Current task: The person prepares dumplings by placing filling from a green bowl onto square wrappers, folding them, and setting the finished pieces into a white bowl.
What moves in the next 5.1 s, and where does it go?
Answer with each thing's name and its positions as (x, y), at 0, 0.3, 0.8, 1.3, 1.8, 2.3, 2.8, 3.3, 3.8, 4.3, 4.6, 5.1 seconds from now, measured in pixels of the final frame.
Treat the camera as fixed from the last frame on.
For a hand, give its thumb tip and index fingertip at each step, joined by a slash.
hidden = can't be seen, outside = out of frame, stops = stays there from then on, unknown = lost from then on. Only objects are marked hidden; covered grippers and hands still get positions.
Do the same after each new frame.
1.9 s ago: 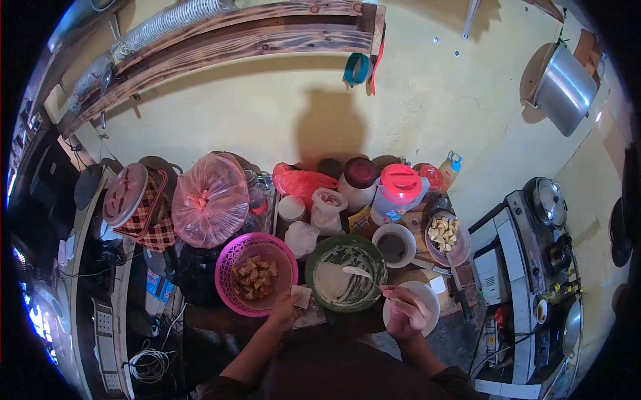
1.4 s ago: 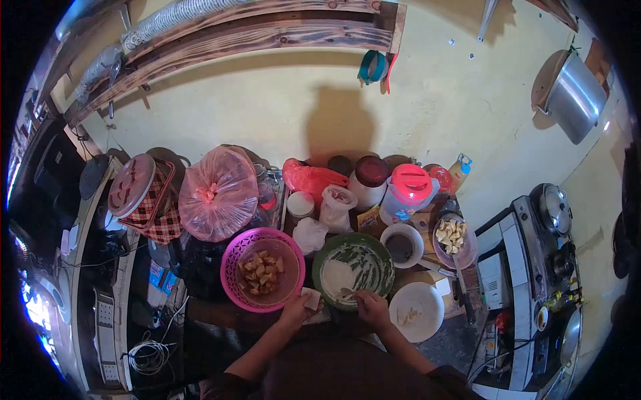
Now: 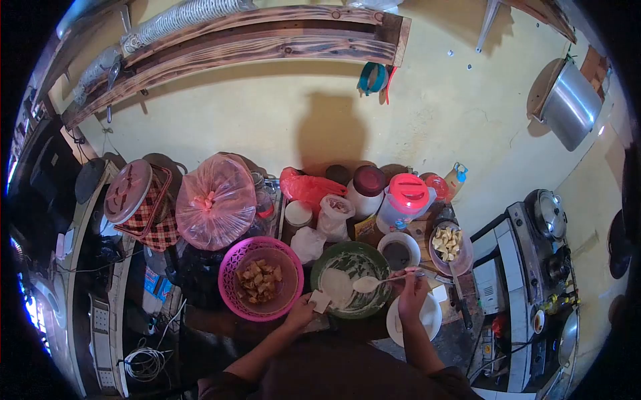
metal spoon coated with filling: (381, 281) (376, 281) (370, 284) (372, 295) (386, 289) (374, 285) (365, 299) (367, 298) (367, 302) (364, 310) (377, 298) (365, 305)
square dumpling wrapper with filling: (319, 301) (331, 293) (342, 296) (342, 297) (342, 302) (344, 294) (344, 287) (346, 290) (345, 289) (339, 290) (336, 293) (342, 295)
left hand: (316, 302)/(323, 294) (325, 297)/(332, 287) (335, 303)/(344, 288) (332, 305)/(343, 290) (333, 311)/(345, 297) (339, 305)/(346, 288) (341, 296)/(344, 279) (343, 303)/(350, 287) (331, 290)/(344, 281) (327, 287)/(343, 282) (325, 292)/(337, 284) (328, 293)/(339, 288)
right hand: (410, 272)/(408, 269) (411, 269)/(407, 266) (397, 283)/(395, 281) (394, 297)/(403, 296) (409, 291)/(417, 290) (401, 281)/(407, 274) (372, 306)/(381, 306) (386, 296)/(393, 293) (387, 302)/(395, 300) (380, 305)/(389, 301) (410, 286)/(415, 285) (385, 302)/(392, 301)

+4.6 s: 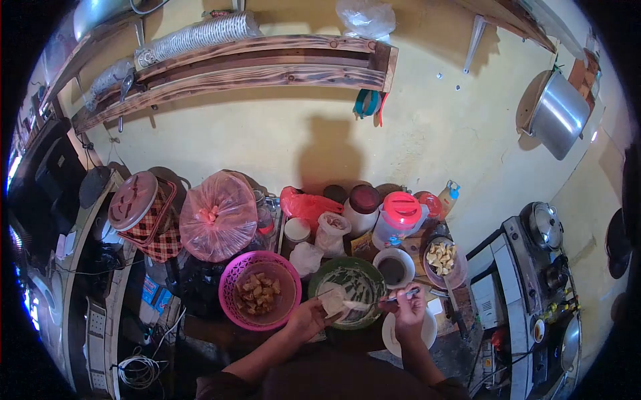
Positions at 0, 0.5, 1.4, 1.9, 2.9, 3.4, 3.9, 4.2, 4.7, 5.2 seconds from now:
metal spoon coated with filling: (371, 304) (359, 310) (367, 298) (353, 307) (352, 307) (325, 313) hidden hidden hidden hidden
square dumpling wrapper with filling: (333, 302) (338, 304) (338, 304) (338, 296) (324, 296) (315, 295) (335, 309) (341, 301) (344, 311) (339, 306)
left hand: (322, 301)/(334, 293) (325, 302)/(335, 298) (330, 308)/(336, 297) (334, 303)/(336, 291) (316, 307)/(319, 292) (306, 298)/(314, 287) (328, 313)/(335, 298) (329, 316)/(328, 288) (328, 316)/(328, 309) (322, 314)/(325, 308)
right hand: (401, 292)/(406, 291) (378, 308)/(385, 306) (375, 299)/(380, 295) (366, 314)/(368, 312) (362, 304)/(362, 301) (329, 331)/(325, 322) (348, 300)/(344, 297) (355, 297)/(352, 295) (359, 301)/(361, 298) (355, 314)/(358, 301)

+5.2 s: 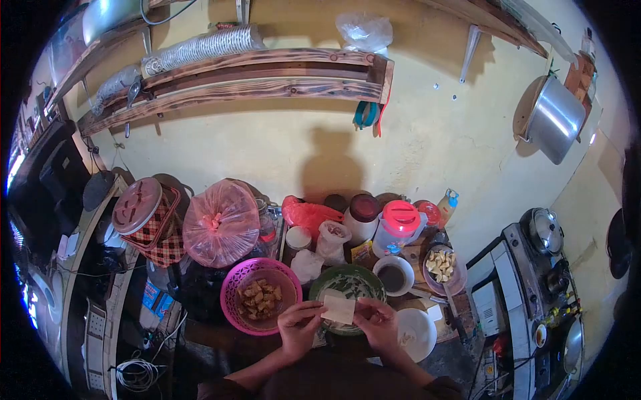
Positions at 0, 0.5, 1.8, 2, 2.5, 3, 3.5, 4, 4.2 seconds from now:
square dumpling wrapper with filling: (339, 309) (344, 310) (349, 314) (348, 312) (350, 313) (349, 315) (347, 312) (351, 312) (360, 313)
left hand: (322, 317)/(325, 310) (326, 321)/(330, 312) (339, 319)/(320, 297) (339, 318)/(323, 300) (343, 319)/(324, 298) (343, 321)/(325, 301) (339, 316)/(325, 292) (341, 311)/(334, 293) (351, 318)/(344, 299)
right hand: (354, 317)/(357, 304) (358, 321)/(360, 315) (358, 321)/(371, 303) (357, 320)/(369, 303) (356, 319)/(365, 299) (355, 320)/(364, 303) (355, 319)/(361, 302) (359, 317)/(364, 299) (367, 319)/(378, 304)

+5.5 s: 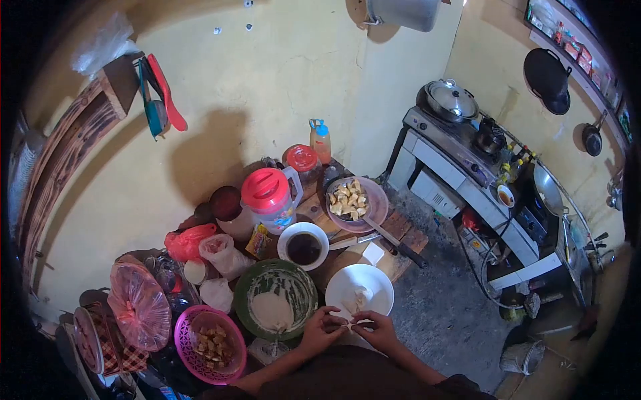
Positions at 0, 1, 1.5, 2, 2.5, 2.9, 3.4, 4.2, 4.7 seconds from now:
metal spoon coated with filling: hidden hidden hidden hidden (273, 338) (268, 335) (279, 313) (280, 330) (275, 335)
square dumpling wrapper with filling: (350, 325) (350, 291) (347, 290) stops
left hand: (345, 329)/(338, 311) (299, 314)/(287, 297) (297, 316)/(287, 298) (296, 317)/(284, 299) (263, 320)/(252, 307) (237, 346)/(223, 336) (241, 359)/(233, 353) (288, 349)/(279, 350) (284, 346)/(276, 348)
right hand: (354, 328)/(354, 319) (350, 292)/(347, 282) (349, 290)/(346, 281) (353, 289)/(348, 279) (355, 275)/(356, 263) (281, 348)/(270, 345) (287, 308)/(286, 306) (288, 327)/(288, 326) (285, 325)/(286, 326)

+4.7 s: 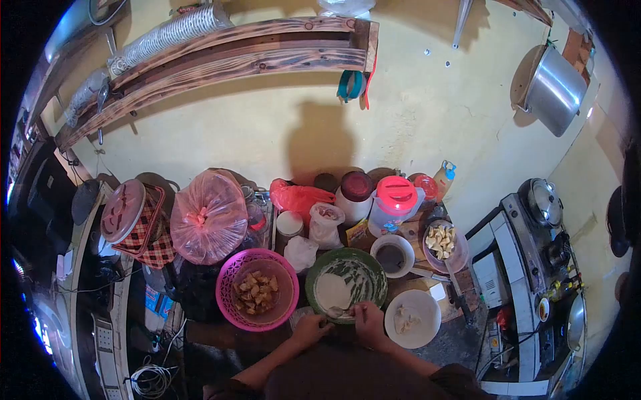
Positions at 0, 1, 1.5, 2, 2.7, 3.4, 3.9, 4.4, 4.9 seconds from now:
metal spoon coated with filling: (344, 311) (367, 310) (365, 308) (365, 308) (356, 298) (348, 289) (346, 307) hidden hidden
square dumpling wrapper: hidden hidden hidden (440, 289) (340, 314) (311, 325) hidden hidden hidden
left hand: (333, 326)/(323, 324) (357, 320)/(355, 317) (333, 307)/(332, 304) (319, 299)/(316, 295) (342, 316)/(339, 307) (310, 330)/(308, 316) (315, 329)/(306, 309) (350, 323)/(355, 315) (344, 318)/(345, 312)
right hand: (357, 307)/(356, 309) (378, 308)/(380, 310) (431, 296)/(431, 288) (439, 291)/(439, 288) (352, 312)/(352, 308) (362, 292)/(362, 286) (363, 308)/(362, 308) (350, 306)/(351, 301) (334, 213)/(335, 208)

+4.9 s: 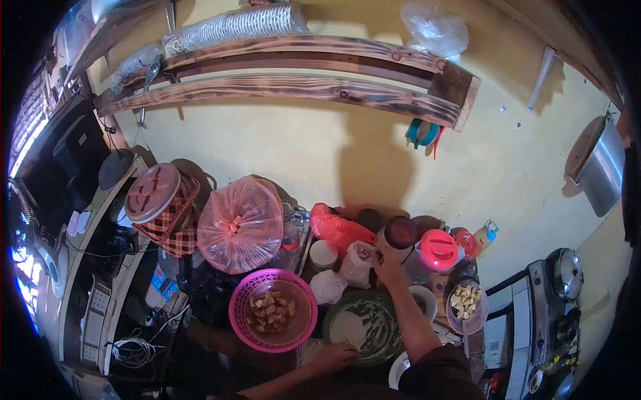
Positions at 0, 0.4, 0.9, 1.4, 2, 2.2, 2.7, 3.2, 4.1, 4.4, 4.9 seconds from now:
metal spoon coated with filling: hidden hidden hidden hidden hidden hidden hidden hidden (354, 343) (348, 325) (341, 327)
metal flour spoon: (369, 255) (375, 255) (384, 253) (382, 252) (369, 325) (370, 322) (374, 262) hidden hidden hidden hidden
left hand: (353, 360)/(356, 354) (356, 361)/(361, 355) (358, 363)/(361, 357) (357, 365)/(360, 360) (356, 368)/(360, 363) (356, 367)/(359, 363) (355, 364)/(359, 359) (354, 359)/(356, 354) (332, 337)/(319, 319) (331, 337)/(320, 315) (329, 335)/(322, 313)
right hand: (373, 257)/(375, 252) (388, 248)/(384, 250) (404, 246)/(397, 249) (417, 250)/(410, 251) (399, 315)/(393, 319) (391, 315)/(386, 318) (385, 266)/(382, 263) (372, 342)/(368, 327) (362, 342)/(362, 341) (354, 332)/(353, 330) (350, 334)/(348, 332)

